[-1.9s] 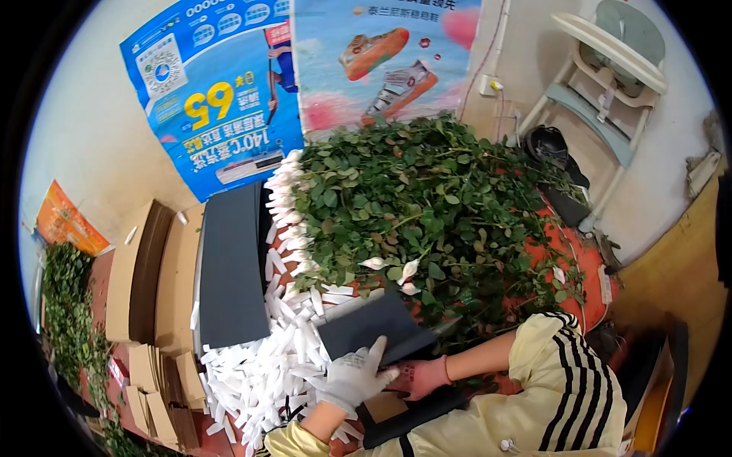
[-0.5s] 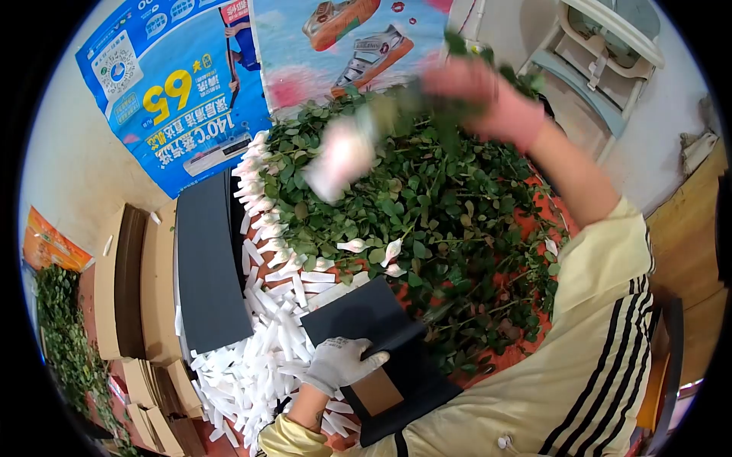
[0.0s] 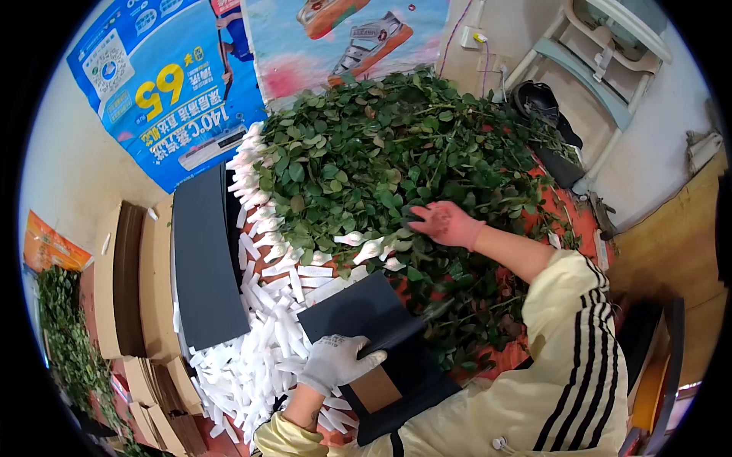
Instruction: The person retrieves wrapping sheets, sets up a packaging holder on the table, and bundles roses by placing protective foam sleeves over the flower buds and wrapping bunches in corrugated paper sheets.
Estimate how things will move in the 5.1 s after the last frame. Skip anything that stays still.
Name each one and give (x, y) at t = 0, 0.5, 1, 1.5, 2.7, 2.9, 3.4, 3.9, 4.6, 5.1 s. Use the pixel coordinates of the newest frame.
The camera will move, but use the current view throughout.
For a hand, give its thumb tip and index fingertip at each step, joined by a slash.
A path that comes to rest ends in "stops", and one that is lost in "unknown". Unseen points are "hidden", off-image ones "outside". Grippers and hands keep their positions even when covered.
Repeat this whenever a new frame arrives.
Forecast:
black corrugated wrapping sheet: (381, 346) (375, 343) (375, 343) (375, 343) (374, 339) (371, 339) (362, 343) (372, 347) stops
bunch of pink roses: hidden hidden hidden hidden hidden hidden (293, 137) (357, 71) (429, 80) (674, 88)
rose with white netted bud: (417, 242) (463, 85) (291, 228) (266, 231) outside (282, 128) hidden hidden hidden hidden
long-stemmed rose with netted bud: (417, 224) (445, 67) (484, 78) (427, 110) (424, 199) stops
left hand: (388, 355)/(368, 347) (363, 336)/(339, 299) (257, 254)/(266, 245) (230, 249)/(241, 232) (390, 358)/(378, 325) (386, 354)/(373, 321) (377, 366)/(370, 330) (296, 284)/(264, 209) (395, 172)/(362, 111) unknown
right hand: (434, 226)/(412, 222) (436, 103)/(437, 75) (485, 91)/(470, 61) (388, 189)/(382, 169) outside (269, 138)/(256, 131) (291, 137)/(280, 125) (356, 67)/(358, 31) (403, 78)/(418, 32) unknown

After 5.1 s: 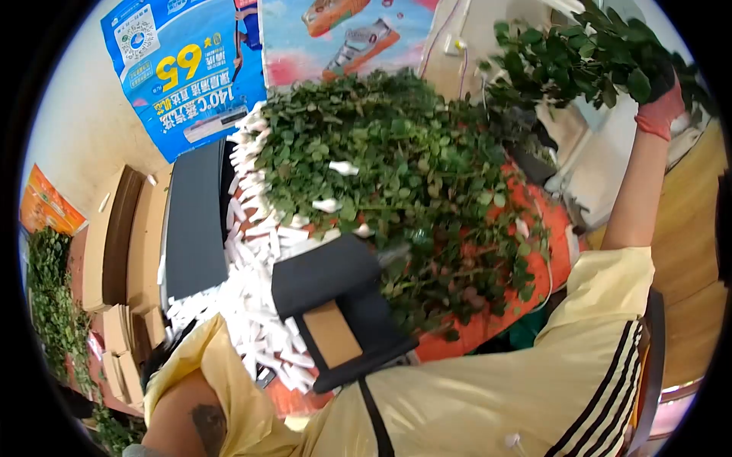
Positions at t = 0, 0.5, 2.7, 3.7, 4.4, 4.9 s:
bunch of pink roses: (612, 59) hidden (379, 303) (385, 308) (378, 309) (378, 311)

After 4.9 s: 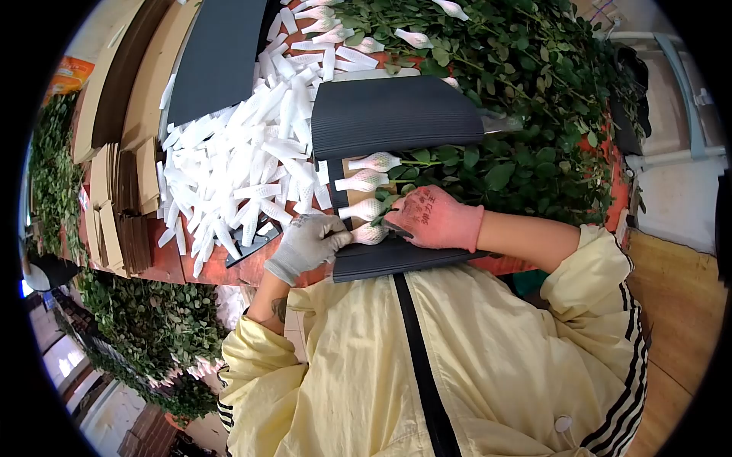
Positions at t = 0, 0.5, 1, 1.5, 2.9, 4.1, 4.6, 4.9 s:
white foam net sleeve: (363, 181) (363, 181) (363, 181) (363, 181) (364, 181) (355, 193) hidden hidden
left hand: (348, 237)/(338, 239) (277, 240)/(278, 230) (368, 252)/(369, 241) (356, 238)/(355, 228) (365, 236)/(371, 219) (325, 199)/(326, 193) (363, 214)/(376, 191) (360, 222)/(370, 197)
right hand: (408, 240)/(391, 218) (408, 229)/(398, 217) (399, 222)/(389, 193) (404, 221)/(387, 201) (405, 208)/(400, 184) (401, 195)/(390, 183) (405, 196)/(394, 179) (404, 176)/(395, 158)

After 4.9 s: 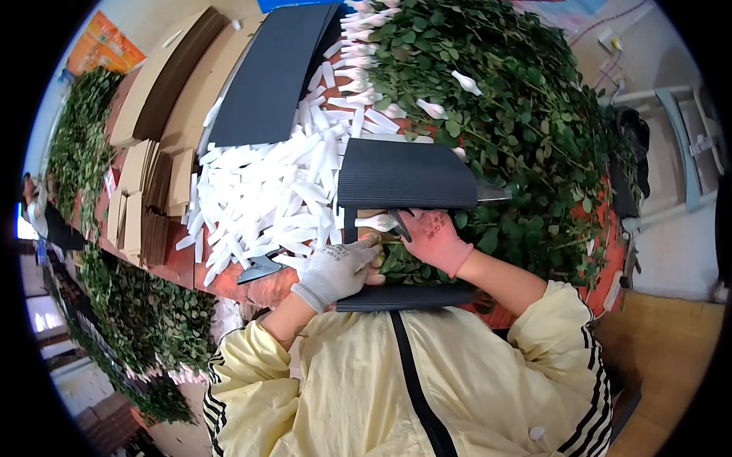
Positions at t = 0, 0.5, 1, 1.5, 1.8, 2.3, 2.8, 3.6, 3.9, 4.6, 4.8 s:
bunch of pink roses: (446, 244) (448, 246) (448, 247) (457, 253) (466, 252) (450, 248) (433, 245) (445, 240) (434, 240) (459, 249) (459, 256)
white foam net sleeve: (376, 222) (368, 225) (292, 211) hidden hidden hidden hidden hidden hidden hidden hidden
left hand: (366, 263)/(377, 244) (357, 232)/(360, 219) (307, 222)/(307, 216) (361, 247)/(380, 226) (355, 247)/(376, 227) (360, 248)/(378, 226) (365, 242)/(374, 226) (376, 229)/(390, 221) (374, 234)/(380, 216) (365, 251)/(385, 226) (363, 250)/(381, 224)
right hand: (408, 230)/(402, 214) (401, 235)/(392, 218) (402, 231)/(396, 221) (406, 250)/(400, 232) (426, 270)/(414, 244) (442, 128)/(444, 118) outside outside (434, 10)/(439, 13) unknown

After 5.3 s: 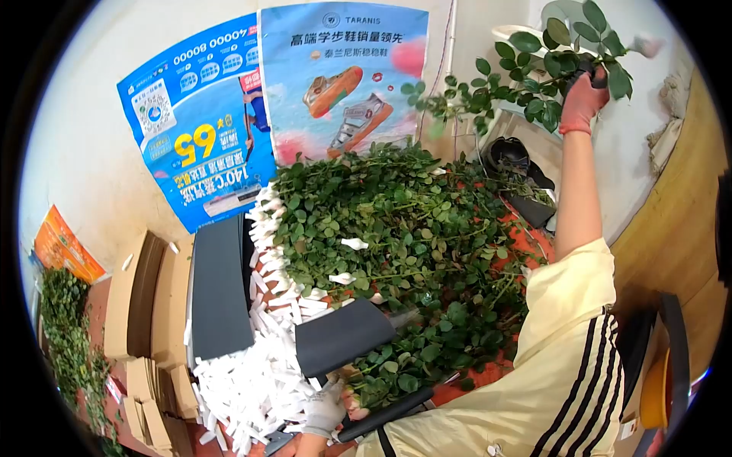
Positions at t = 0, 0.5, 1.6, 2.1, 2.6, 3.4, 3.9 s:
bunch of pink roses: (406, 368) (408, 372) (398, 380) (401, 378) (398, 383) stops
leafy pink rose stem: (549, 73) (423, 324) (393, 348) (399, 345) (395, 354) (396, 357) (395, 361)
white foam net sleeve: (646, 47) (354, 383) (332, 376) (333, 375) (334, 375) (337, 373) (332, 377)
left hand: (339, 396)/(343, 378) (349, 400)/(340, 381) (365, 415)/(346, 390) (366, 416)/(348, 388) (323, 381)/(319, 386) (306, 383)/(307, 394) (319, 377)/(321, 390)
right hand: (584, 68)/(586, 62) (433, 329)/(421, 319) (360, 373)/(347, 369) (358, 371)/(348, 366) (354, 369)/(342, 363) (359, 369)/(350, 363) (357, 373)/(346, 368)

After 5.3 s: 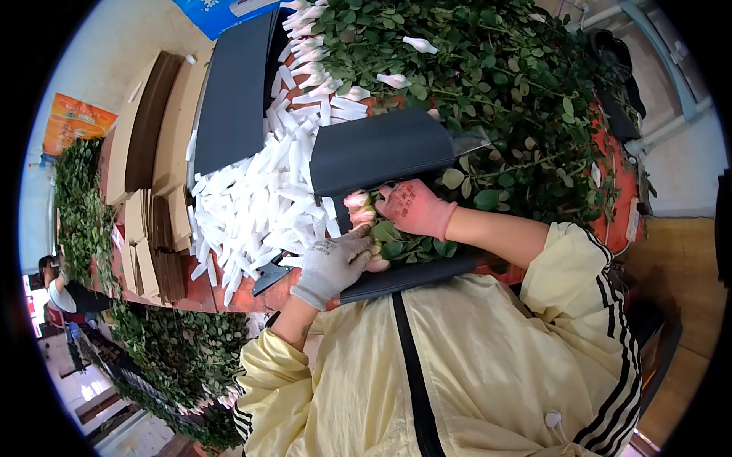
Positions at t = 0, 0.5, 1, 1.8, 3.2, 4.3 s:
black corrugated wrapping sheet: (387, 178) (387, 178) (387, 178) (387, 178) (399, 211) (399, 204)
leafy pink rose stem: (437, 192) (430, 188) (430, 188) (416, 187) hidden hidden
small brown cardboard piece: hidden hidden hidden hidden (134, 284) (124, 268)
left hand: (366, 251)/(368, 242) (363, 222)/(367, 212) (370, 234)/(365, 215) (367, 248)/(359, 214) (345, 313)/(353, 283) (154, 276)/(135, 277)
right hand: (394, 214)/(391, 205) (393, 237)/(396, 223) (395, 252)/(395, 238) (402, 203)/(399, 174) (377, 258)/(359, 229) (371, 266)/(362, 229)

